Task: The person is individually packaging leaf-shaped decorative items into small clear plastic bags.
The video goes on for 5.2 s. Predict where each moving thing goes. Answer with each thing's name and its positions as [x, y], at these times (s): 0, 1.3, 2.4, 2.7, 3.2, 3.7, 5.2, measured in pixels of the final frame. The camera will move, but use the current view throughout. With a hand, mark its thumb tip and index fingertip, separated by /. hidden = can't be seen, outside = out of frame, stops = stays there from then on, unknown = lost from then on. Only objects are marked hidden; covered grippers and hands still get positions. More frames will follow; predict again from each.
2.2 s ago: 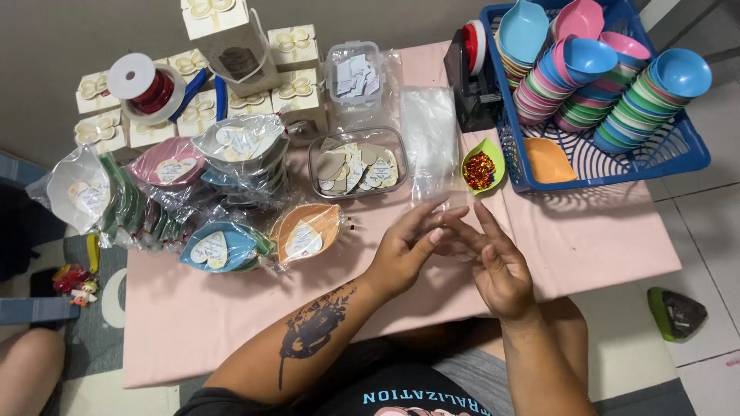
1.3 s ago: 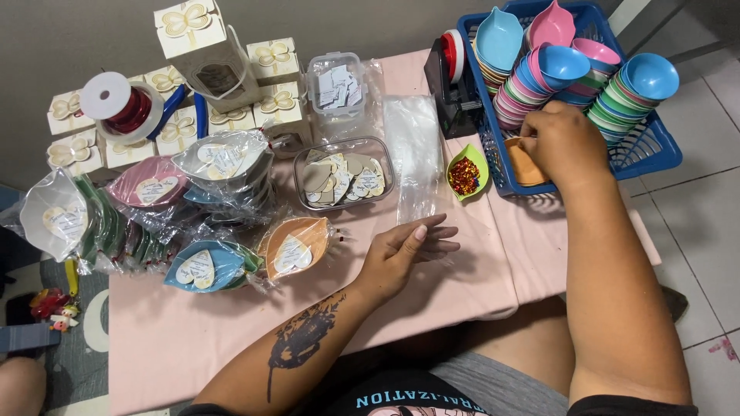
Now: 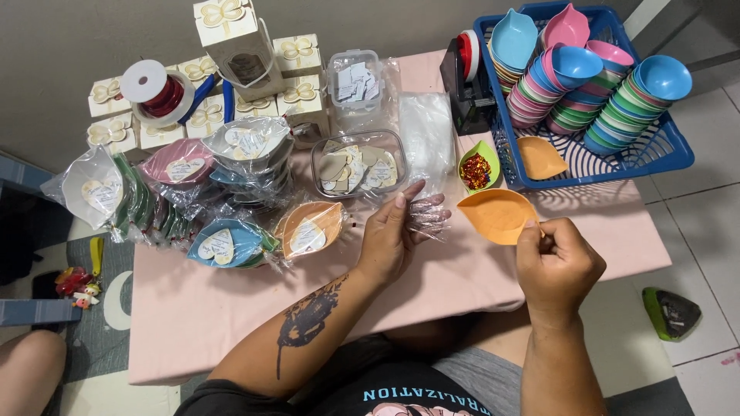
orange leaf-shaped dish: [498, 216] [442, 217] [430, 245] [405, 266] [403, 270] [420, 236] [497, 233]
small clear plastic bag: [427, 215] [435, 215] [437, 237] [418, 273] [420, 279] [438, 236] [498, 232]
heart-shaped paper tag: hidden hidden hidden hidden hidden [503, 191] [485, 236]
left hand: [401, 196]/[420, 182] [445, 222]/[438, 191] [430, 227]/[459, 219] [407, 233]/[440, 258] [414, 237]/[447, 271] [410, 207]/[447, 214] [444, 258]/[427, 197]
right hand: [537, 222]/[537, 238] [468, 225]/[477, 203] [485, 209]/[471, 218] [416, 157]/[411, 152] [386, 171]/[380, 156] [523, 187]/[531, 182] [555, 228]/[551, 230]

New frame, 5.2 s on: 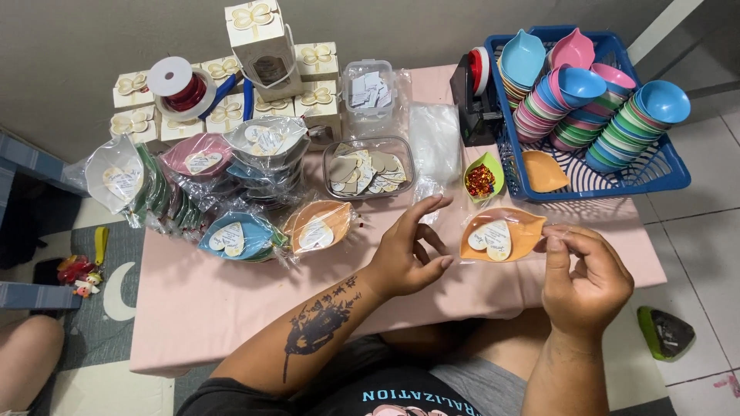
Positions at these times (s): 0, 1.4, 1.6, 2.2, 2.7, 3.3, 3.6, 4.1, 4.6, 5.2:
orange leaf-shaped dish: [504, 236] [446, 243] [449, 246] [443, 257] [442, 260] [442, 257] [439, 254] [442, 256] [448, 256] [451, 251]
small clear plastic bag: [504, 236] [467, 242] [461, 246] [460, 254] [449, 258] [457, 257] [455, 254] [449, 256] [455, 256] [456, 252]
heart-shaped paper tag: [491, 239] [437, 247] [440, 253] hidden hidden hidden hidden hidden [435, 263] hidden
left hand: [451, 259]/[438, 200] [457, 254]/[453, 221] [451, 249]/[458, 223] [446, 266]/[448, 245] [448, 258]/[447, 243] [450, 260]/[447, 244] [450, 267]/[445, 248] [452, 276]/[456, 242] [459, 262]/[461, 238] [463, 266]/[468, 229]
right hand: [560, 234]/[556, 236] [485, 248]/[486, 210] [473, 237]/[473, 230] [481, 251]/[476, 233] [452, 251]/[456, 244] [483, 238]/[467, 246] [462, 279]/[455, 256] [458, 259]/[459, 259] [474, 246]/[470, 248] [479, 251]/[475, 253]

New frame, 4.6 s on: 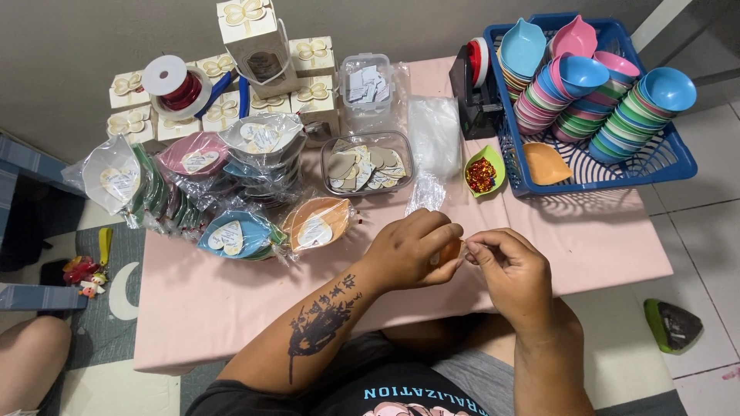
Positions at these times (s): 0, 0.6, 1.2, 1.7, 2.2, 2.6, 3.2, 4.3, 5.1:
orange leaf-shaped dish: [447, 251] [450, 246] [454, 251] [454, 254] [454, 252] [453, 253] [452, 256] [436, 273] [431, 278]
small clear plastic bag: [454, 251] [455, 247] [460, 251] [457, 254] [459, 250] [457, 252] [454, 256] [439, 270] [434, 274]
heart-shaped paper tag: [435, 259] hidden hidden hidden hidden hidden hidden hidden [416, 284]
left hand: [459, 257]/[461, 233] [463, 262]/[467, 223] [455, 244]/[456, 239] [461, 257]/[459, 236] [463, 255]/[475, 224] [461, 241]/[460, 235] [463, 269]/[472, 217] [458, 258]/[457, 257] [457, 262]/[456, 263]
right hand: [474, 240]/[470, 242] [478, 246]/[475, 248] [478, 243]/[472, 239] [480, 244]/[473, 249] [478, 242]/[475, 243] [474, 243]/[474, 242] [473, 260]/[473, 262] [468, 236]/[460, 234] [479, 181]/[481, 177]

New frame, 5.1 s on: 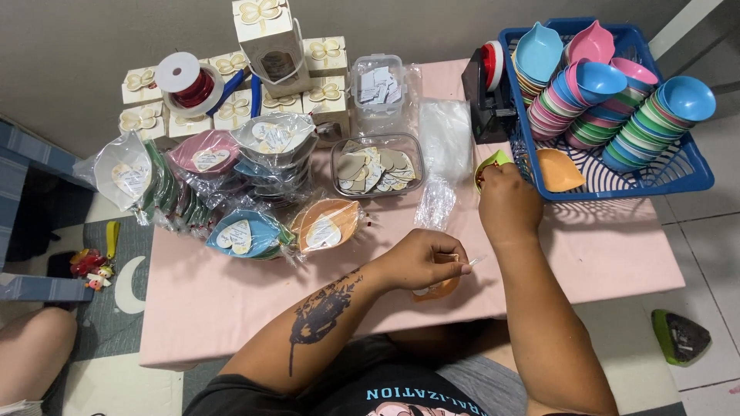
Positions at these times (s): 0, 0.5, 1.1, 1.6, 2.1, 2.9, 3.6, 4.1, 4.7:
orange leaf-shaped dish: [437, 284] [437, 284] [442, 276] [441, 276] [442, 275] [447, 282] [441, 281] [446, 278] [451, 274]
small clear plastic bag: [441, 281] [440, 281] [444, 273] [444, 273] [444, 271] [450, 278] [443, 279] [473, 254] [453, 272]
heart-shaped paper tag: [422, 290] [424, 290] [433, 277] [434, 277] [434, 276] [430, 284] [427, 290] hidden hidden
red metallic twist tie: hidden hidden [491, 201] [483, 201] [463, 243] hidden hidden hidden hidden
left hand: [465, 270]/[463, 270] [465, 269]/[465, 269] [466, 255]/[466, 255] [465, 253]/[466, 252] [464, 246]/[466, 247] [467, 261]/[468, 264] [462, 251]/[460, 261] [459, 256]/[462, 249] [465, 250]/[473, 244]
right hand: [488, 187]/[490, 183] [486, 184]/[492, 180] [496, 199]/[504, 195] [481, 198]/[488, 197] [468, 245]/[478, 231] [463, 271]/[465, 235] [468, 263]/[468, 250] [471, 255]/[474, 246] [474, 250]/[479, 251]

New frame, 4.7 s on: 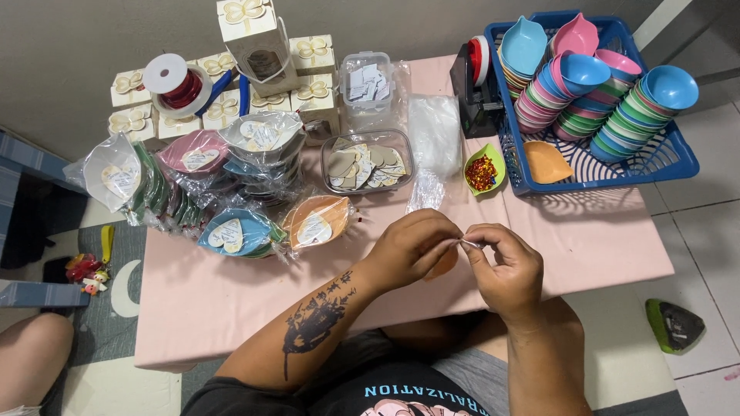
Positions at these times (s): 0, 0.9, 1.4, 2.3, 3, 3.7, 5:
orange leaf-shaped dish: [441, 263] [430, 278] [441, 261] [445, 252] [441, 261] hidden [440, 240]
small clear plastic bag: [442, 261] [432, 273] [444, 259] [447, 251] [442, 258] hidden [448, 238]
heart-shaped paper tag: hidden [427, 284] hidden hidden [430, 268] hidden hidden
right hand: [462, 239]/[467, 240] [464, 245]/[463, 226] [462, 240]/[461, 228] [463, 240]/[467, 244] [466, 236]/[469, 243] [474, 230]/[473, 235] [505, 244]/[496, 210]

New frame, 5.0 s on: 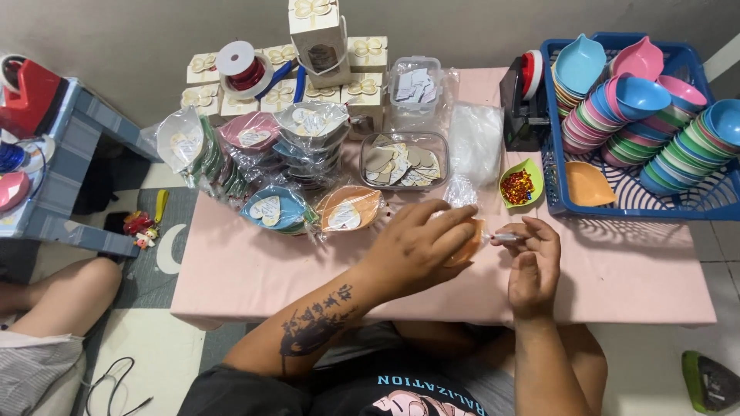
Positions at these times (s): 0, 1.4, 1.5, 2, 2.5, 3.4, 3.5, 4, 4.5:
orange leaf-shaped dish: [465, 242] [353, 206] stops
small clear plastic bag: [473, 240] [353, 206] stops
red metallic twist tie: [487, 237] [388, 210] stops
small clear plastic bag: [461, 190] [461, 190] [464, 193] [471, 221] [510, 240] [480, 231] [482, 233] [488, 234] [466, 229]
left hand: [473, 254]/[474, 227] [452, 225]/[453, 223] [453, 216]/[453, 217] [442, 218]/[441, 219] [476, 256]/[478, 213] [467, 224]/[464, 214] [476, 238]/[469, 221] [470, 223]/[479, 221] [446, 226]/[456, 178]
right hand: [531, 254]/[526, 221] [510, 246]/[500, 231] [509, 246]/[499, 233] [489, 249]/[492, 229] [506, 240]/[501, 236] [484, 257]/[488, 240] [490, 253]/[494, 233] [495, 254]/[506, 232] [464, 281]/[460, 246]

